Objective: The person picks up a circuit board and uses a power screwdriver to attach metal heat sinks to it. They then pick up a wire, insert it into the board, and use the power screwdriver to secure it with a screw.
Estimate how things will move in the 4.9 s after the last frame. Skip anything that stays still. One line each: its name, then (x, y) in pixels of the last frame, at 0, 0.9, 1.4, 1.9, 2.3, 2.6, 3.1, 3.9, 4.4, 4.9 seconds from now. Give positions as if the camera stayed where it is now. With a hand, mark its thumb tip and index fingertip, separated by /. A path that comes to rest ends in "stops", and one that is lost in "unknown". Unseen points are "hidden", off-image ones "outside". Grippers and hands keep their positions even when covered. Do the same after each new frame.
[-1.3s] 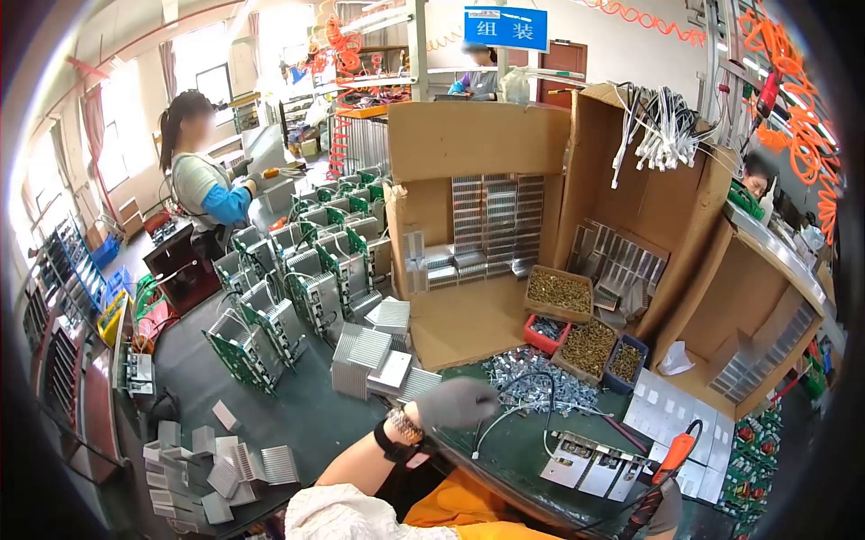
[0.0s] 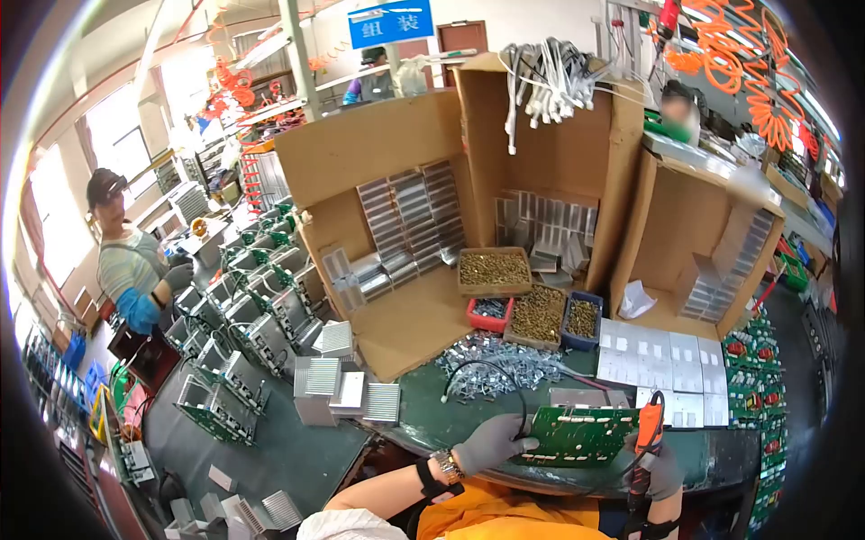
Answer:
orange and black power screwdriver: (647, 435) (762, 425) (758, 412) (750, 409) (712, 412) (713, 409) (695, 398) (695, 391) (711, 394) (725, 397)
small brass screw: hidden hidden hidden hidden hidden hidden hidden (569, 399) (582, 390) (600, 391)
left hand: (535, 442)/(529, 431) (514, 277)/(513, 273) (498, 257)/(496, 253) (557, 331)/(560, 318) (561, 427)/(556, 421) (558, 423)/(556, 428) (560, 425)/(558, 428) (548, 409)/(549, 417) (483, 304)/(478, 303) (491, 303)/(487, 303)
right hand: (642, 458)/(638, 438) (758, 438)/(781, 384) (762, 427)/(782, 364) (753, 437)/(785, 358) (728, 436)/(748, 357) (706, 446)/(743, 360) (716, 424)/(719, 351) (716, 414)/(725, 343) (738, 404)/(744, 347) (749, 411)/(754, 351)

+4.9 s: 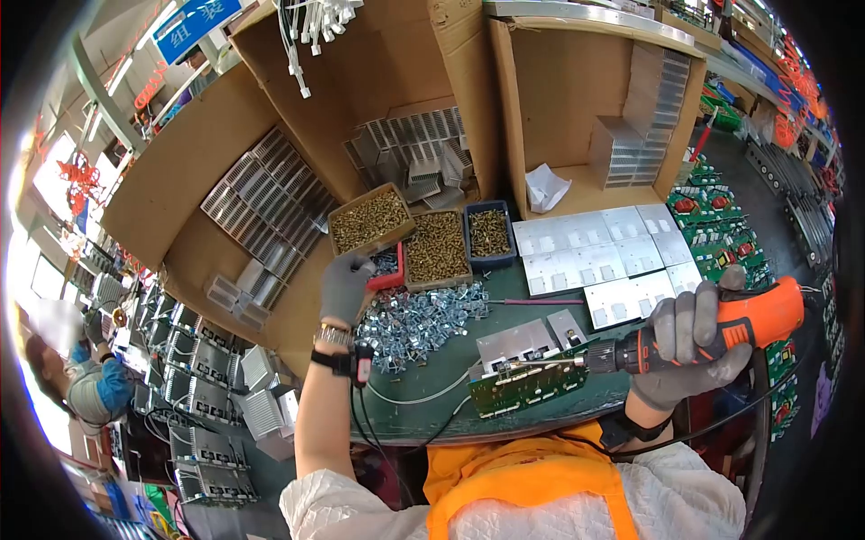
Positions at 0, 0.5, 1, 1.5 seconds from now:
orange and black power screwdriver: (703, 332) (666, 335) (666, 354) (648, 323)
small brass screw: (512, 364) (428, 378) (434, 398) (455, 391)
small silver metal clip: hidden (420, 369) (428, 387) (452, 384)
left hand: (370, 266)/(369, 267) (413, 384)/(405, 348) (431, 397)/(427, 379) (436, 397)/(432, 374)
right hand: (742, 349)/(732, 256) (708, 362)/(713, 240) (713, 381)/(715, 259) (721, 313)/(689, 246)

